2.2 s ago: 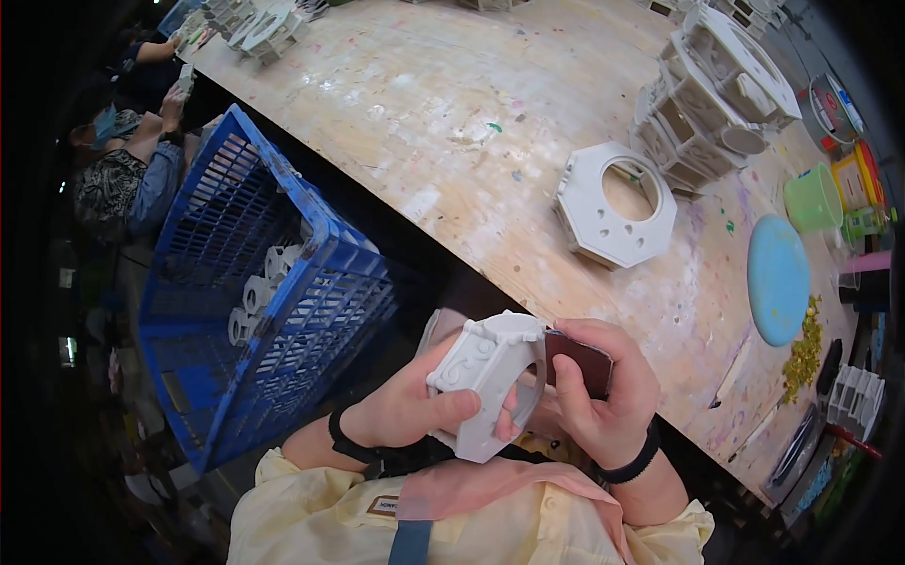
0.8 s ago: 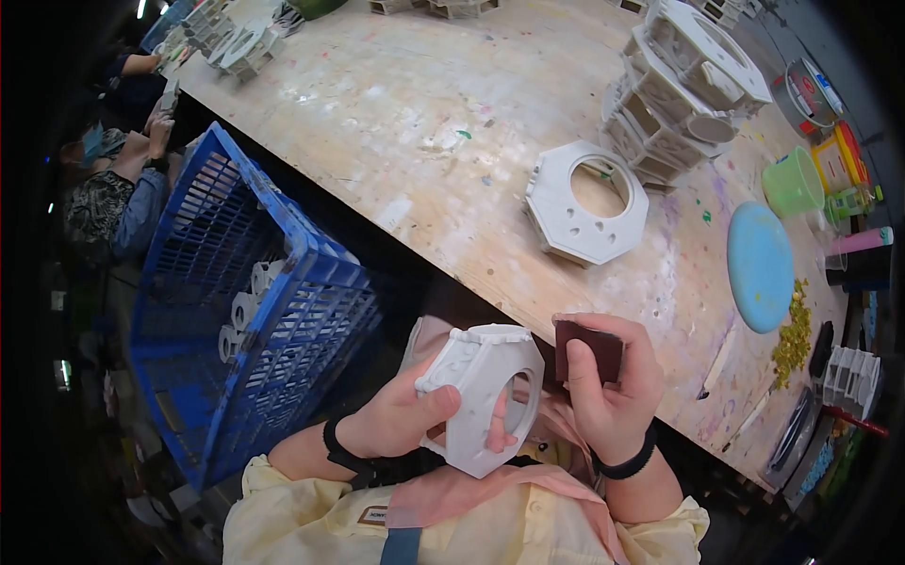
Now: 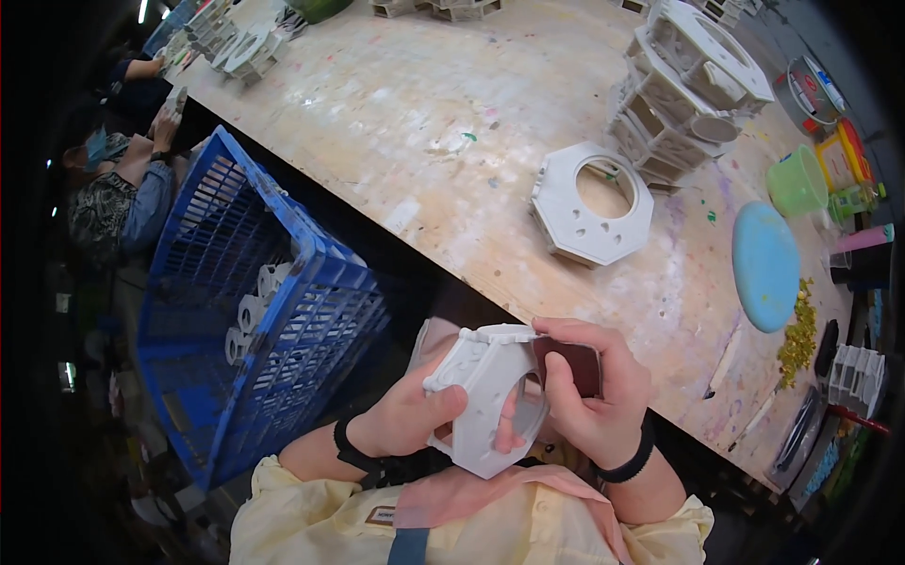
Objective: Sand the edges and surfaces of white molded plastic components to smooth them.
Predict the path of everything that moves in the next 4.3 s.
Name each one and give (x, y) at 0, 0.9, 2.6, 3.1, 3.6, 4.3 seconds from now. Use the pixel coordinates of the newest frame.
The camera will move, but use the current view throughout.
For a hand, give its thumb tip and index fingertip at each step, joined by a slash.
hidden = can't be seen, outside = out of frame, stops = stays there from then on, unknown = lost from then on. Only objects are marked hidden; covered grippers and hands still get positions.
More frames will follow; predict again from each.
white octagonal plastic component: (488, 397) (497, 370) (490, 374) (494, 376) (523, 360) (485, 348)
folded dark red sandpaper: (568, 366) (548, 374) (563, 395) (563, 396) (568, 381) (606, 359)
left hand: (459, 388)/(510, 347) (421, 314)/(491, 338) unknown
right hand: (556, 357)/(558, 333) (552, 382)/(545, 371) (545, 404)/(539, 393) (545, 403)/(538, 388) (563, 399)/(559, 382) (607, 356)/(601, 354)

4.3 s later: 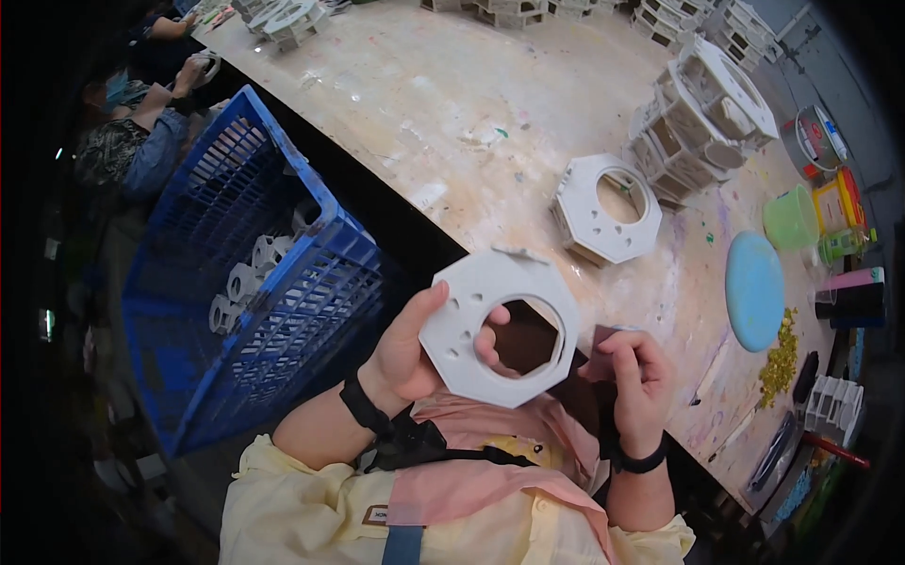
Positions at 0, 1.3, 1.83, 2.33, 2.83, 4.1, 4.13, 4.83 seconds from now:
white octagonal plastic component: (499, 326) (514, 304) (506, 327) (507, 367) (515, 370) (532, 368) (533, 367) (506, 379)
folded dark red sandpaper: (608, 350) (585, 378) (609, 355) (615, 361) (614, 359) (553, 403) (552, 397) (593, 383)
left hand: (434, 279)/(491, 277) (446, 257)/(500, 282) (443, 270)/(497, 285) (444, 292)/(504, 338) (466, 312)/(524, 337) (507, 362)/(534, 347) (505, 362)/(531, 345) (452, 343)/(512, 331)
right hand: (610, 348)/(604, 346) (571, 365)/(575, 346) (596, 352)/(599, 335) (605, 358)/(612, 341) (604, 354)/(616, 333) (536, 399)/(546, 371) (547, 388)/(558, 361) (587, 382)/(583, 367)

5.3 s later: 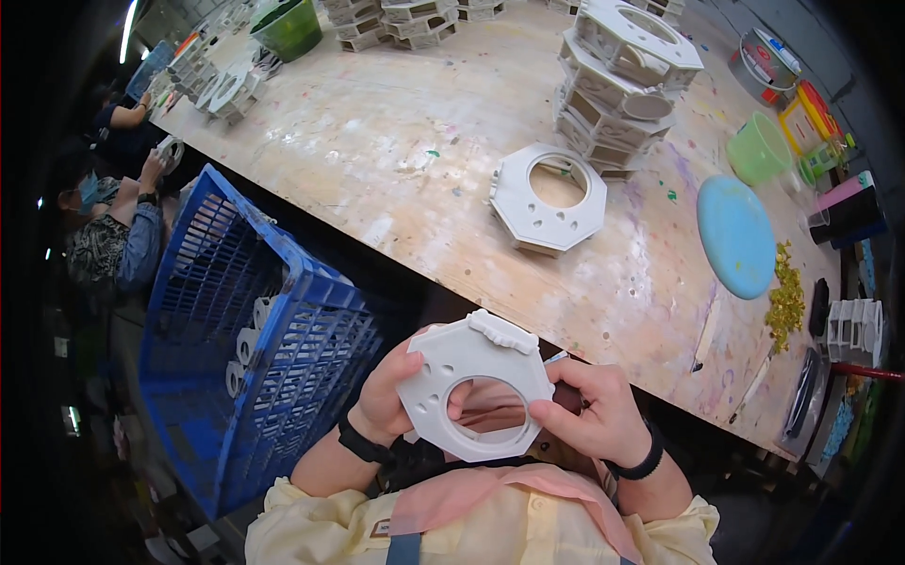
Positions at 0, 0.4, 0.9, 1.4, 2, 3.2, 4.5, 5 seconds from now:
white octagonal plastic component: (475, 387) (483, 376) (475, 351) (457, 357) (473, 377) (472, 370) stops
folded dark red sandpaper: (566, 390) (566, 388) (549, 375) (548, 370) (576, 371) (537, 390) (538, 402) (552, 387)
left hand: (411, 354)/(472, 336) (431, 353)/(426, 303) (465, 404)/(484, 363) (450, 398)/(472, 350) (470, 437)/(479, 388) (480, 436)/(480, 377) (495, 439)/(475, 394) (498, 440)/(478, 397)
right hand: (529, 408)/(541, 392) (521, 416)/(541, 389) (495, 411)/(531, 375) (519, 394)/(535, 369) (564, 369)/(579, 328) (526, 383)/(516, 376) (525, 397)/(523, 376) (532, 397)/(526, 379)

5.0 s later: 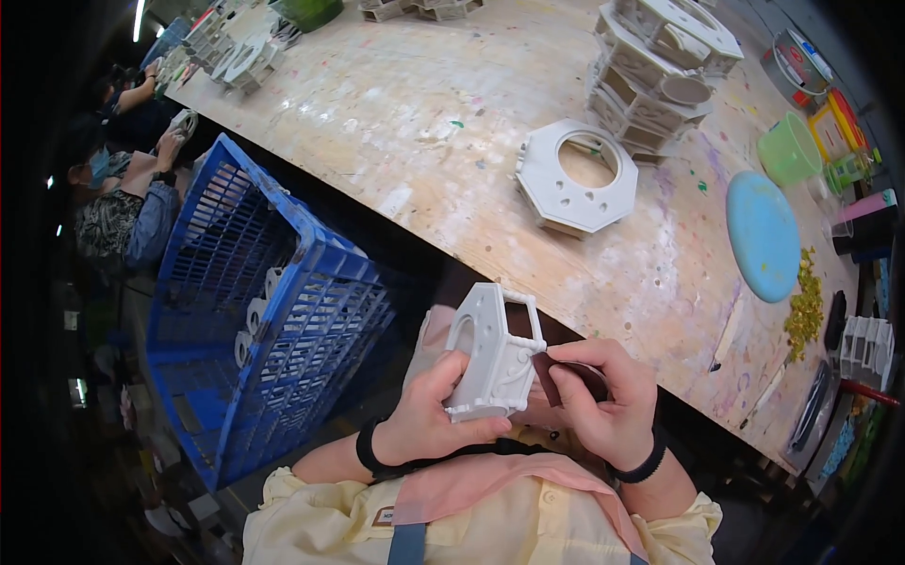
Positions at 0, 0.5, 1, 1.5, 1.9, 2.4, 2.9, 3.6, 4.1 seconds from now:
white octagonal plastic component: (493, 352) (495, 353) (495, 353) (495, 351) (495, 349) (518, 349) (519, 341) (496, 342) (488, 336)
folded dark red sandpaper: (570, 377) (570, 390) (570, 394) (571, 385) (585, 359) hidden hidden hidden hidden
left hand: (508, 428)/(490, 381) (509, 426)/(491, 381) (510, 425)/(491, 381) (508, 424)/(489, 377) (504, 424)/(497, 354) (526, 428)/(516, 372) (518, 416)/(514, 359) (478, 407)/(472, 325) (480, 395)/(464, 326)
right hand: (548, 385)/(544, 367) (556, 374)/(555, 357) (555, 381)/(552, 365) (562, 371)/(560, 355) (583, 347)/(588, 321) (574, 353)/(559, 364) (566, 347)/(562, 372) (502, 395)/(505, 391) (487, 418)/(496, 399)

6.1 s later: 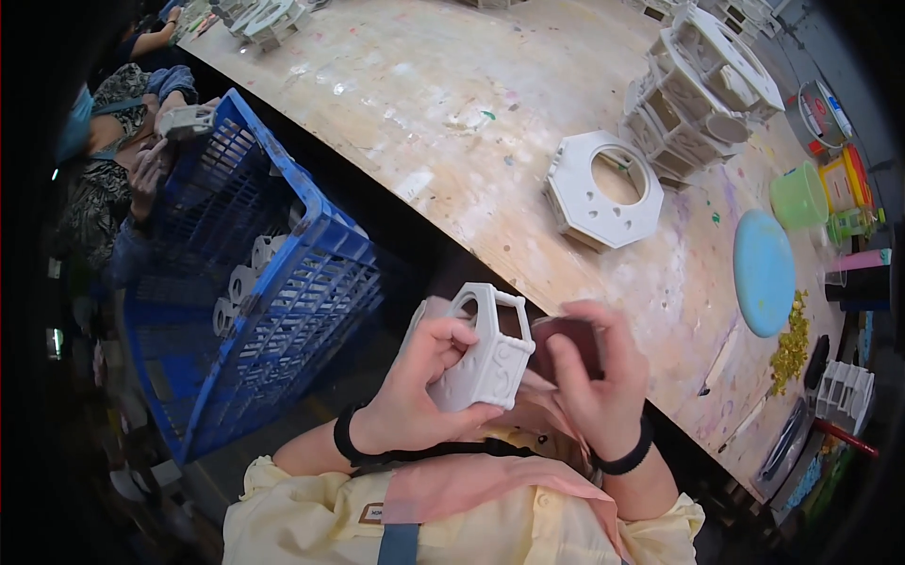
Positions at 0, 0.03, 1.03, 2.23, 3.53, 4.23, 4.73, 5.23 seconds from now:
white octagonal plastic component: (485, 349) (486, 349) (487, 395) (513, 390) (527, 401) (523, 406) stops
folded dark red sandpaper: (564, 346) (576, 341) (574, 409) (679, 347) stops
scraping knife with pale wrapped handle: hidden hidden hidden (701, 396) (572, 418) (560, 414) stops
left hand: (496, 416)/(473, 340) (493, 414)/(472, 338) (492, 450)/(471, 383) (504, 430)/(497, 365) (525, 451)/(531, 375) (524, 457)/(530, 385) (522, 466)/(532, 399) (522, 465)/(531, 395)
right hand: (550, 355)/(563, 319) (563, 339)/(582, 301) (564, 405)/(586, 367) (713, 407)/(715, 386) (559, 423)/(564, 419) (550, 417)/(570, 427) (544, 432)/(568, 429) (548, 427)/(570, 429)

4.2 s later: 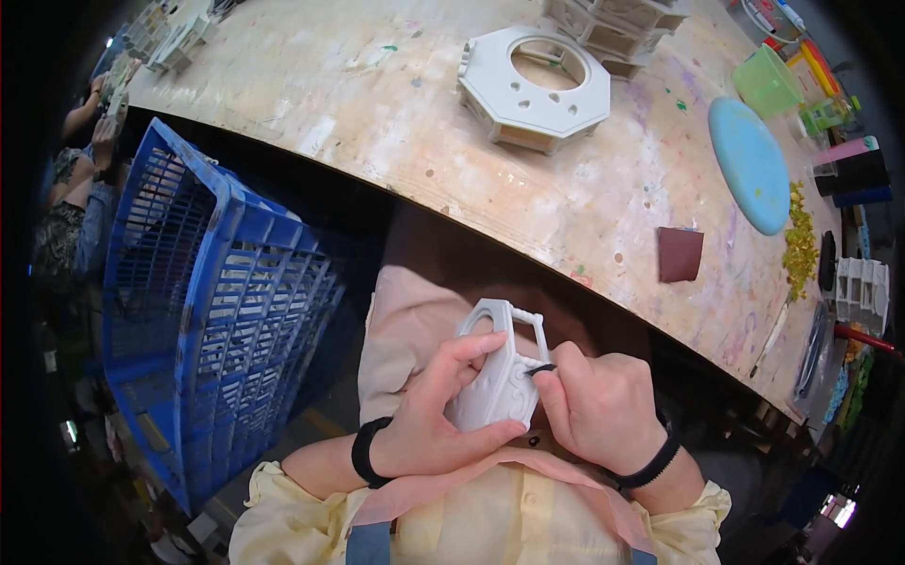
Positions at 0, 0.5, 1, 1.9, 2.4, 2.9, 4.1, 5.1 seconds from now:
left hand: (516, 432)/(502, 339) (516, 444)/(509, 356) (516, 442)/(507, 352) stops
right hand: (538, 375)/(566, 383) (535, 396)/(565, 386) stops

